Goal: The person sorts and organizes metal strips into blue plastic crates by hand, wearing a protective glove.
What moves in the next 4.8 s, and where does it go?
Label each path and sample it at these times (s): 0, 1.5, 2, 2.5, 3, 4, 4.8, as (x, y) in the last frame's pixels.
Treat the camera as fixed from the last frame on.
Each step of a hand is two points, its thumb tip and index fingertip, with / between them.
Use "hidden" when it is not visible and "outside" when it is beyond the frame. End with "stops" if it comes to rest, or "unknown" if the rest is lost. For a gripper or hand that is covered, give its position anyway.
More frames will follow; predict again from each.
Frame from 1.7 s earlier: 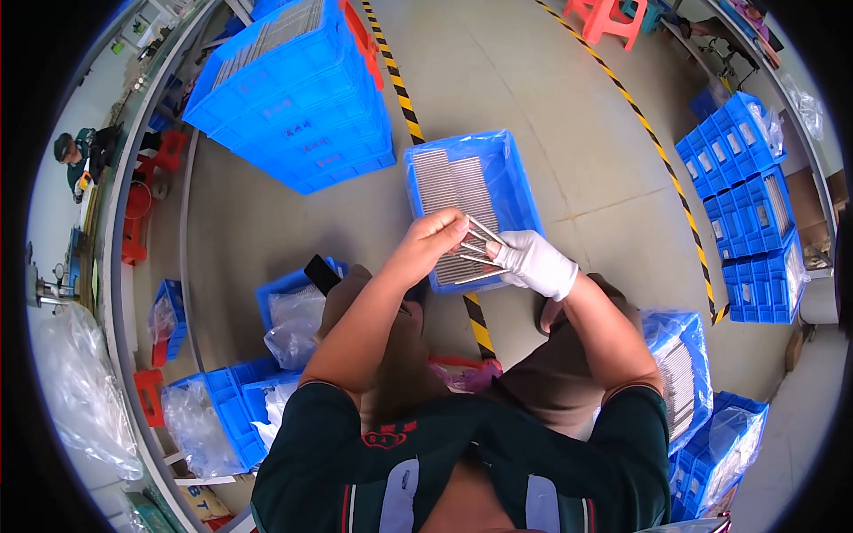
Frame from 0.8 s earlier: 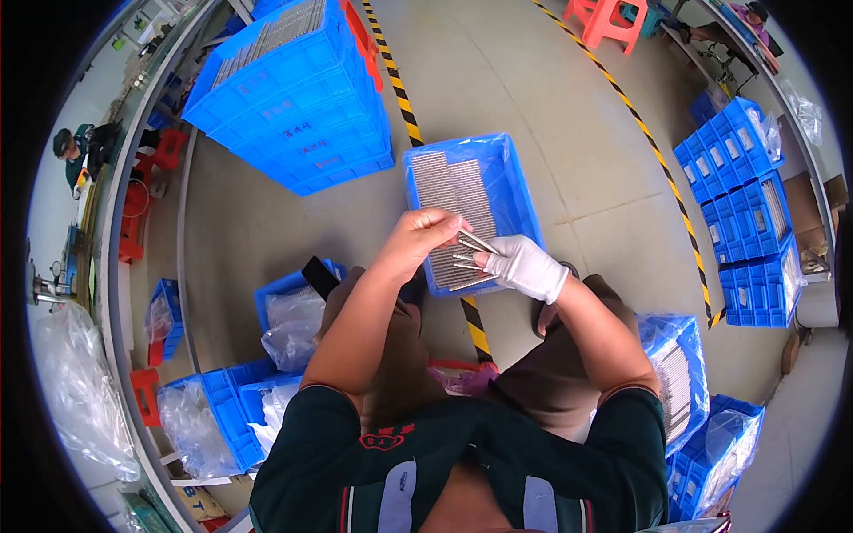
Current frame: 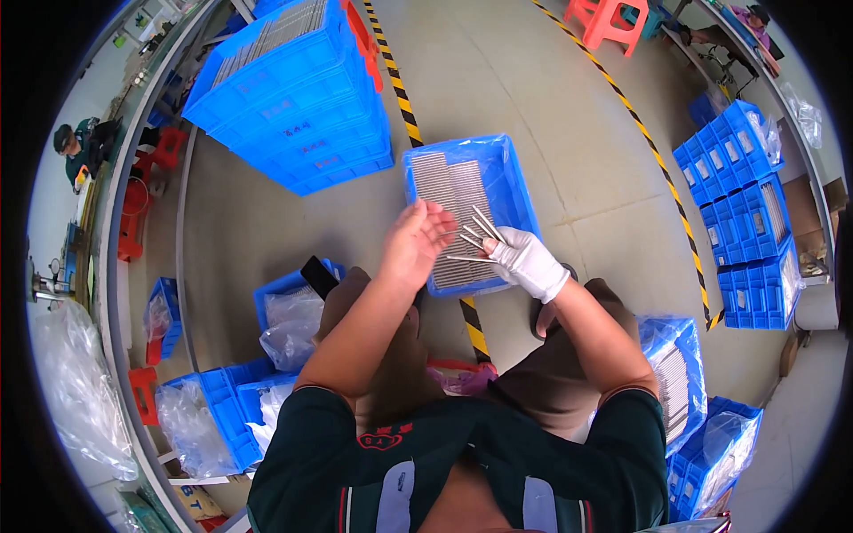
bunch of thin metal rods: (480, 239) (472, 214) (468, 211) hidden hidden hidden hidden
left hand: (423, 201)/(440, 209) (397, 202)/(416, 218) unknown
right hand: (484, 246)/(478, 253) (481, 215)/(478, 213) (479, 208)/(475, 208) (552, 166)/(551, 164) (676, 366)/(677, 366) (668, 422)/(669, 426) (664, 422)/(664, 422)

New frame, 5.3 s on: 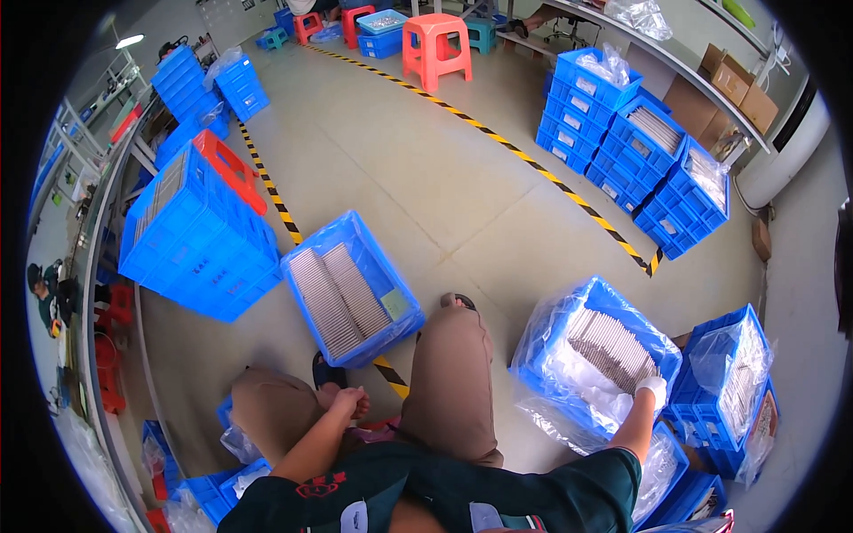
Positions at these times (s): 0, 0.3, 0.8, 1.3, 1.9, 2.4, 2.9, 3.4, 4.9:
bunch of thin metal rods: hidden (644, 381) (464, 263) (334, 280) (310, 318) (326, 288) (323, 287) (322, 288) (315, 294)
left hand: (362, 385)/(366, 396) (368, 379)/(372, 390) (332, 328)/(342, 338) (298, 283)/(311, 288) (300, 284)/(313, 296) (295, 289)/(309, 292) (305, 293)/(318, 299) (311, 298)/(320, 305) (293, 295)/(302, 298)
right hand: (654, 379)/(655, 384) (652, 368)/(652, 372) (463, 268)/(458, 276) (334, 277)/(332, 292) (309, 324)/(317, 329) (320, 286)/(321, 293) (323, 296)/(320, 290) (325, 295)/(326, 288) (314, 301)/(314, 297)

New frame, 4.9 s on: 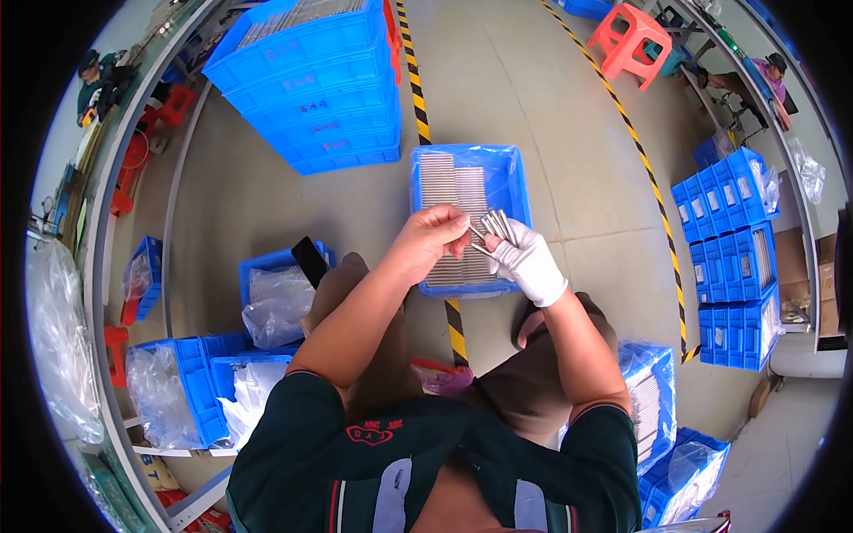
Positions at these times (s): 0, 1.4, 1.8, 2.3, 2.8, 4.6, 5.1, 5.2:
bunch of thin metal rods: (492, 232) (486, 239) (484, 247) stops
left hand: (465, 218)/(470, 224) (465, 226)/(467, 226) (465, 232)/(466, 231) (463, 228)/(468, 230) (464, 228)/(469, 230) (465, 228)/(468, 233) (468, 236)/(469, 232) (470, 237)/(472, 235)
right hand: (490, 239)/(485, 233) (484, 241)/(481, 236) (485, 244)/(480, 251) (487, 243)/(480, 249) (485, 250)/(476, 246) (486, 241)/(479, 247) (482, 248)/(490, 247) (482, 248)/(489, 247)

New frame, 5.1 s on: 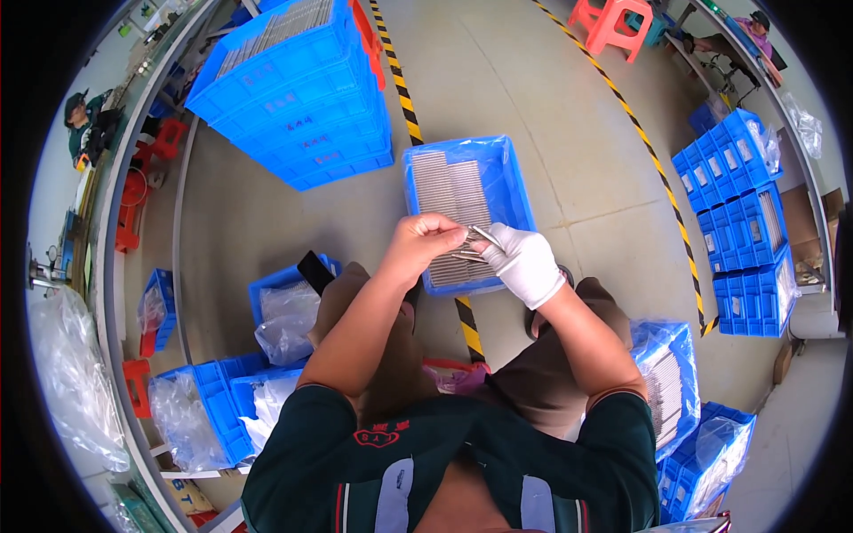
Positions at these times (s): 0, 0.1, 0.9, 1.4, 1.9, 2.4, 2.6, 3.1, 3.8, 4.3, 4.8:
bunch of thin metal rods: (476, 245) (479, 245) (471, 255) (469, 263) (474, 253) (494, 200) (483, 211) (479, 232) (471, 265) (494, 234) (497, 223)
left hand: (462, 234)/(464, 230) (465, 235)/(467, 233) (460, 233)/(464, 230) (459, 233)/(461, 232) (440, 206)/(445, 208) (469, 199)/(484, 194) (468, 203)/(482, 200) (477, 208)/(489, 209) (488, 222)/(478, 218) (456, 202)/(463, 218) (465, 213)/(465, 222)
right hand: (479, 245)/(487, 243) (478, 245)/(486, 243) (469, 249)/(471, 261) (464, 259)/(472, 273) (472, 246)/(469, 266) (477, 194)/(478, 191) (471, 190)/(476, 186) (492, 180)/(484, 200) (463, 268)/(458, 275) (491, 237)/(481, 246) (495, 234)/(495, 234)

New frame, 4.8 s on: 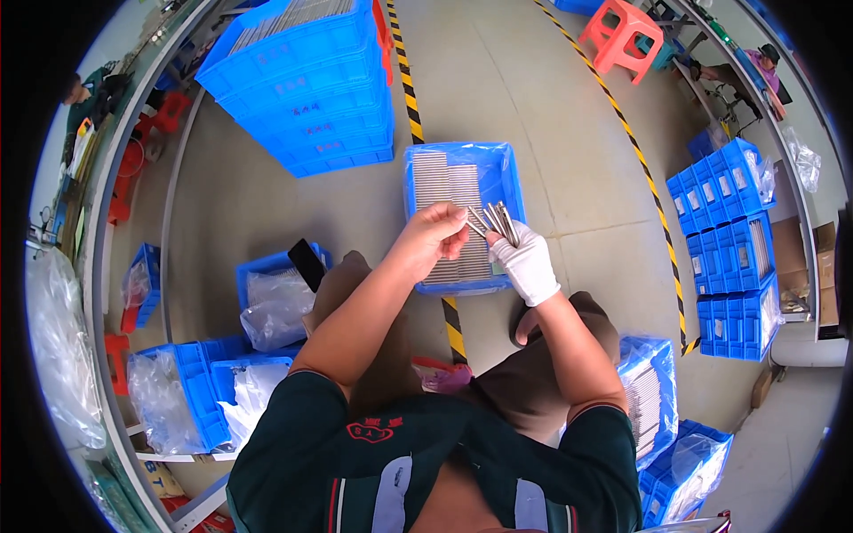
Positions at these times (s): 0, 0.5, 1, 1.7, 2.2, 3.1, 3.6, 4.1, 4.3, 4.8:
bunch of thin metal rods: (494, 225) (491, 225) (491, 233) (487, 235) (480, 243) (472, 248) (467, 253) (462, 271) stops
left hand: (465, 213)/(464, 221) (450, 204)/(450, 213) (456, 222)/(458, 224) (466, 228)/(466, 230) (456, 212)/(456, 215) (458, 219)/(457, 220) (463, 233)/(462, 232) (458, 228)/(459, 229) (455, 233)/(456, 233) (450, 229)/(454, 227)
right hand: (492, 236)/(491, 236) (488, 235)/(485, 233) (487, 238)/(486, 246) (483, 237)/(484, 239) (479, 241)/(478, 256) (471, 246)/(477, 264) (468, 249)/(476, 268) (466, 266)/(463, 296) stops

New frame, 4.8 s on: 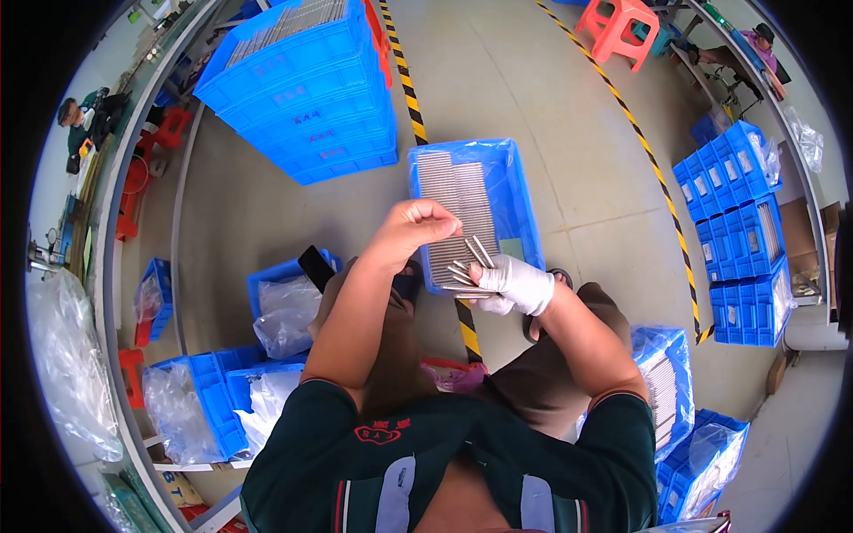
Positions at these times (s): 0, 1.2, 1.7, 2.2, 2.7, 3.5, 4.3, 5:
bunch of thin metal rods: (471, 272) (497, 292) (505, 236) (489, 271) (481, 272) (482, 272) hidden hidden
left hand: (456, 229)/(460, 227) (510, 241)/(510, 243) (443, 194)/(453, 205) (422, 193)/(434, 208) unknown
right hand: (472, 267)/(473, 296) (467, 285)/(477, 284) (505, 246)/(506, 241) (501, 267)/(497, 268) (491, 270)/(487, 269) (488, 262)/(483, 262) (507, 264)/(508, 270) (498, 267)/(502, 272)

